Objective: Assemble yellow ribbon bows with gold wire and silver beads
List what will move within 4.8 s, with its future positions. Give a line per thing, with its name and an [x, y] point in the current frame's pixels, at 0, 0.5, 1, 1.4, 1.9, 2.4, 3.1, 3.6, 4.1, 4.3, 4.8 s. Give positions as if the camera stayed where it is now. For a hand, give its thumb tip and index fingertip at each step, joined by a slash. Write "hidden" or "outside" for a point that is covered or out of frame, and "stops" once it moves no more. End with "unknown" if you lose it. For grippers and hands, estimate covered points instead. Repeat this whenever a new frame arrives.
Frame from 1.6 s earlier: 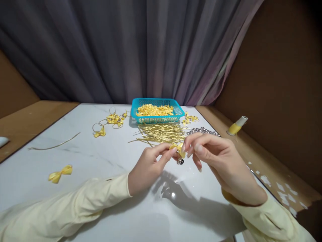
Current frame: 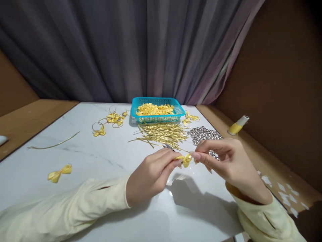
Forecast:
yellow ribbon bow with gold wire and silver bead: [185, 160] [185, 161] [185, 162] [185, 163] [183, 160] [186, 167] [186, 170] [189, 169] [189, 167] [187, 164] [187, 164]
left hand: [179, 163]/[185, 165] [178, 164]/[185, 166] [178, 165]/[186, 166] [178, 166]/[186, 166] [179, 159]/[182, 171] [181, 165]/[185, 177] [183, 166]/[188, 181] [184, 163]/[189, 170] [183, 162]/[185, 170] [181, 164]/[188, 166] [179, 166]/[187, 166]
right hand: [193, 155]/[197, 164] [192, 156]/[198, 166] [193, 158]/[199, 168] [192, 158]/[198, 169] [191, 156]/[195, 168] [193, 159]/[199, 171] [197, 162]/[203, 177] [191, 161]/[197, 167] [197, 161]/[204, 171] [199, 159]/[200, 168] [202, 155]/[200, 164]

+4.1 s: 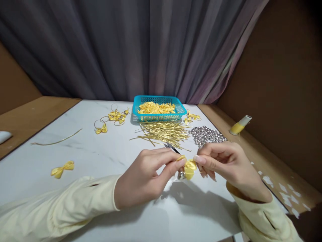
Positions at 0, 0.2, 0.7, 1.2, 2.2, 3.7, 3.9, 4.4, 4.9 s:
yellow ribbon bow with gold wire and silver bead: [188, 167] [186, 165] [186, 164] [184, 163] [185, 164] [182, 162] [180, 158] [178, 160] [175, 161]
left hand: [182, 162]/[184, 170] [180, 164]/[187, 166] [178, 166]/[186, 166] [178, 160]/[182, 167] [179, 162]/[184, 171] [182, 157]/[179, 175] [180, 150]/[179, 170] [178, 151]/[174, 172] [178, 151]/[167, 169]
right hand: [197, 162]/[204, 172] [199, 160]/[200, 169] [203, 156]/[200, 165] [203, 159]/[198, 167] [195, 157]/[196, 167] [188, 157]/[189, 165] [187, 155]/[187, 163] [186, 162]/[185, 170] [182, 166]/[180, 173]

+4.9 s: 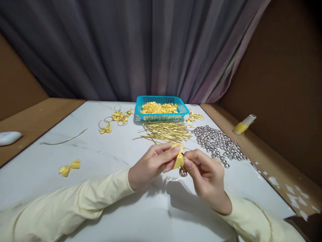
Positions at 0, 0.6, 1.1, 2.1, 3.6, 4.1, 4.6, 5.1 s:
yellow ribbon bow with gold wire and silver bead: [179, 157] [182, 158] [184, 160] [186, 161] [183, 159] [178, 150] [172, 143] [174, 142]
left hand: [181, 147]/[172, 165] [182, 151]/[179, 167] [183, 156]/[179, 172] [182, 159]/[181, 172] [179, 162]/[179, 171] [174, 155]/[170, 162] [169, 149]/[172, 151] [170, 144]/[175, 142]
right hand: [185, 162]/[183, 168] [187, 161]/[186, 170] [189, 162]/[189, 173] [190, 155]/[190, 163] [193, 150]/[189, 157] [185, 154]/[177, 144] [184, 152]/[178, 139] [178, 152]/[171, 149]

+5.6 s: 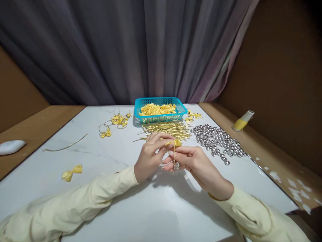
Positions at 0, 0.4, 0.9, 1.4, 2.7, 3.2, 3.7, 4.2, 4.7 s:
yellow ribbon bow with gold wire and silver bead: [175, 143] [174, 141] [170, 136] [172, 137] [167, 141] stops
left hand: [171, 144]/[176, 147] [170, 142]/[174, 145] [167, 138]/[170, 138] [168, 139]/[174, 138] [165, 141]/[167, 152] [164, 140]/[164, 153] stops
right hand: [172, 153]/[165, 157] [176, 149]/[168, 150] [180, 146]/[176, 143] [177, 145]/[174, 141] [173, 155]/[171, 151] [174, 151]/[175, 146] [176, 149]/[174, 148] [178, 143]/[175, 147] [175, 146]/[172, 151]

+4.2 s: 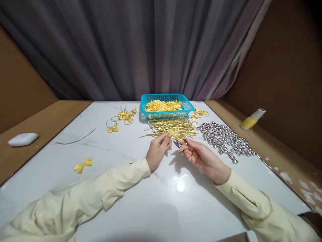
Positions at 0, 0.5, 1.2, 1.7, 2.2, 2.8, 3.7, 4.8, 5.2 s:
yellow ribbon bow with gold wire and silver bead: [174, 134] [174, 134] [174, 136] [176, 137] [176, 137] [178, 138] [179, 138] stops
left hand: [171, 135]/[172, 147] [172, 135]/[172, 147] [172, 135]/[174, 143] [174, 138]/[176, 143] [174, 139]/[178, 141] [176, 140]/[180, 144] [177, 139]/[181, 143] stops
right hand: [186, 138]/[183, 142] [183, 141]/[180, 146] [177, 149]/[174, 153] [176, 147]/[170, 154] [176, 151]/[171, 149] [175, 148]/[168, 147] [175, 147]/[176, 155] [179, 148]/[180, 155] [180, 148]/[180, 157]

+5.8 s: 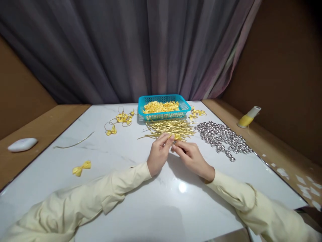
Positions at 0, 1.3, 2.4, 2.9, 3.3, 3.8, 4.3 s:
yellow ribbon bow with gold wire and silver bead: [176, 137] [177, 137] [163, 123] [166, 125] [171, 131] [171, 135] [173, 133]
left hand: [175, 137]/[177, 144] [177, 134]/[175, 141] [162, 119]/[160, 126] [166, 122]/[166, 126] [171, 126]/[170, 133] [172, 132]/[172, 137] [172, 129]/[172, 138]
right hand: [174, 146]/[174, 155] [176, 146]/[180, 155] [176, 159]/[183, 169] [175, 165]/[177, 173] [173, 157]/[168, 151] [175, 148]/[175, 157] [177, 151]/[180, 159]

